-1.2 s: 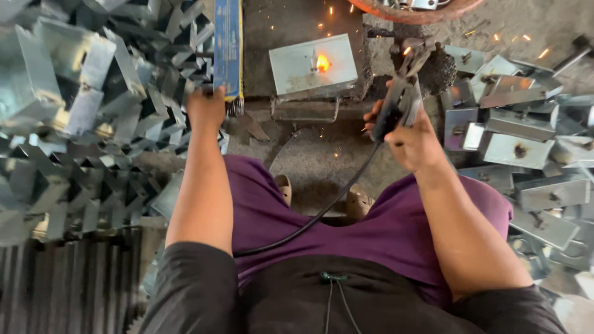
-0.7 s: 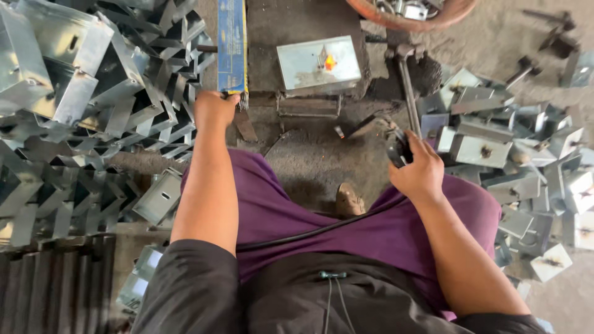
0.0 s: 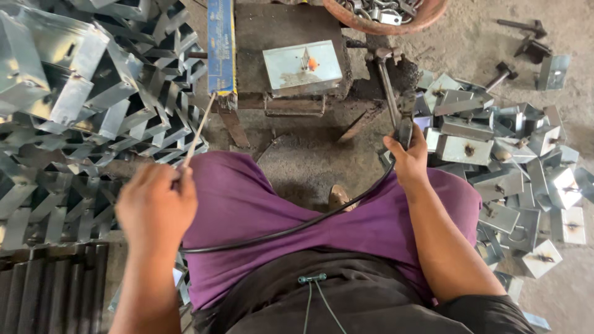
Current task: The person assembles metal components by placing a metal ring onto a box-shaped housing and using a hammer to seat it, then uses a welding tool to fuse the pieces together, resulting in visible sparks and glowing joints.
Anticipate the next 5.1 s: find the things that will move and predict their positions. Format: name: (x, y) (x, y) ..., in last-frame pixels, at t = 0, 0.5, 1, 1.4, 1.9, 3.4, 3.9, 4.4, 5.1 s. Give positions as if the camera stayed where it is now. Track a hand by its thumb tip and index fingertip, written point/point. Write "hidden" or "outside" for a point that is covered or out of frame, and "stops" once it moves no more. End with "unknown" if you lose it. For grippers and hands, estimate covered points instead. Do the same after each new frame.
black welding electrode holder with cable: (405, 133) (386, 142) (388, 140) (389, 137) (412, 135) (336, 189) (359, 172) (332, 185) (331, 181)
thin welding rod: (192, 148) (290, 145) (300, 138) (308, 148) (336, 108) (307, 120) (334, 111) (307, 123) (310, 121)
left hand: (187, 167)/(175, 180) (308, 135)/(307, 136) (319, 134)/(316, 132) (333, 142)/(330, 140) (304, 110)/(300, 104) (243, 76)/(231, 68) (246, 77)/(236, 69) (243, 79)/(234, 71) (243, 73)/(234, 66)
right hand: (386, 137)/(396, 126) (372, 149)/(381, 140) (374, 147)/(388, 137) (376, 146)/(384, 140) (405, 147)/(403, 129) (325, 198)/(335, 161) (328, 184)/(354, 145) (317, 195)/(331, 159) (318, 192)/(330, 157)

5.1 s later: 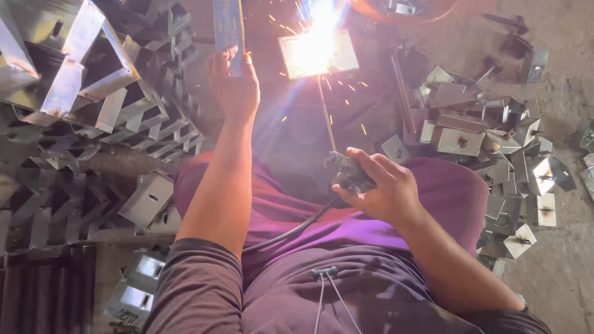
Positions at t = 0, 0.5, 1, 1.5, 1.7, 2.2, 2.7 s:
thin welding rod: (327, 109) (327, 106) (326, 106) (326, 107) (329, 107) (360, 94) (365, 99)
blue box of welding rods: (229, 26) (230, 23) (230, 25) (233, 28) (237, 25) outside outside
left hand: (247, 58)/(237, 49) (247, 54)/(237, 47) (246, 53)/(237, 46) (247, 58)/(238, 50) (250, 56)/(240, 48) (249, 29)/(246, 16) (251, 28)/(248, 15)
right hand: (337, 185)/(350, 148) (339, 184)/(352, 146) (340, 182)/(353, 144) (338, 182)/(350, 144) (337, 184)/(349, 147) (346, 179)/(365, 139) (349, 185)/(370, 146)

